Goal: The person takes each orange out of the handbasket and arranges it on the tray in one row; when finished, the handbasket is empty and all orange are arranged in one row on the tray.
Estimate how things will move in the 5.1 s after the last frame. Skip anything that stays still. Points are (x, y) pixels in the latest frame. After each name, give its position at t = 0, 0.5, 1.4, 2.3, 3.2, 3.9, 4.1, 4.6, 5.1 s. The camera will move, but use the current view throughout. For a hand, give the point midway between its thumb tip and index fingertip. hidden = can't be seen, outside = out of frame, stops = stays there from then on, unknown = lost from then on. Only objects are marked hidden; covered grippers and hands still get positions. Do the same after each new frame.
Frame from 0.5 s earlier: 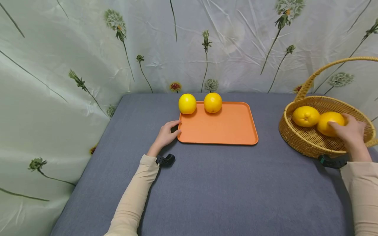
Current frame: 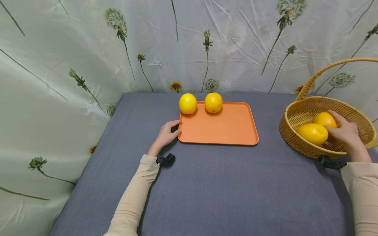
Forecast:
orange: (325, 122) (327, 121) (329, 114) (318, 105) (292, 98) (265, 101) (260, 102) (248, 104) (241, 105)
right hand: (331, 117) (329, 114) (331, 107) (321, 100) (295, 94) (266, 96) (261, 97) (248, 98) (241, 100)

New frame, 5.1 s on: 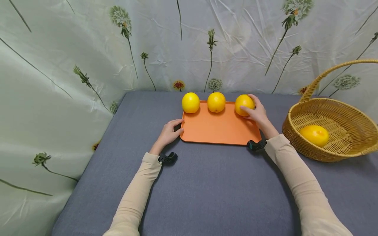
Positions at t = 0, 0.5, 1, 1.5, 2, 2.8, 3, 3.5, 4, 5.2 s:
orange: (245, 106) (243, 106) (235, 105) (228, 104) stops
orange: (216, 102) (216, 102) (216, 102) (209, 102) stops
right hand: (244, 100) (244, 99) (235, 98) (228, 98) (227, 96) (230, 96) (228, 96) (229, 96) (230, 96) (252, 102)

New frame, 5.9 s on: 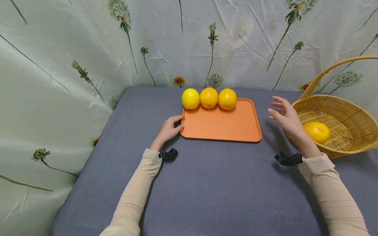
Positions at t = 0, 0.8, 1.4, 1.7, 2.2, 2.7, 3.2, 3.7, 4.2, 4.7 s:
orange: (316, 132) (316, 132) (316, 132) (316, 132) (316, 132) (312, 130) (309, 125) (308, 124) (313, 121) (315, 119)
right hand: (270, 103) (299, 109) (330, 114) (340, 119) (325, 130) (319, 126) (309, 122) (307, 120) (314, 116) (318, 114)

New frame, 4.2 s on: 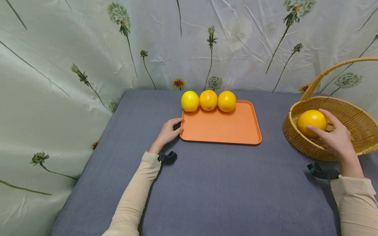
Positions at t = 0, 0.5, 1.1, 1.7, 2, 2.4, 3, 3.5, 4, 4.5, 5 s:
orange: (312, 123) (314, 121) (312, 118) (312, 116) (311, 117) (309, 116) (307, 113) (300, 109) (291, 106) (281, 105) (272, 105)
right hand: (314, 118) (318, 116) (318, 115) (320, 112) (318, 113) (316, 113) (313, 110) (306, 105) (296, 101) (287, 100) (278, 99)

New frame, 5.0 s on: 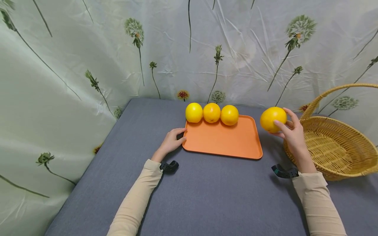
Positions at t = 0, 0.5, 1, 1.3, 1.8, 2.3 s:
orange: (273, 120) (269, 119) (264, 118) (260, 118) (251, 118) (249, 119)
right hand: (279, 115) (273, 114) (268, 112) (263, 111) (253, 110) (249, 112)

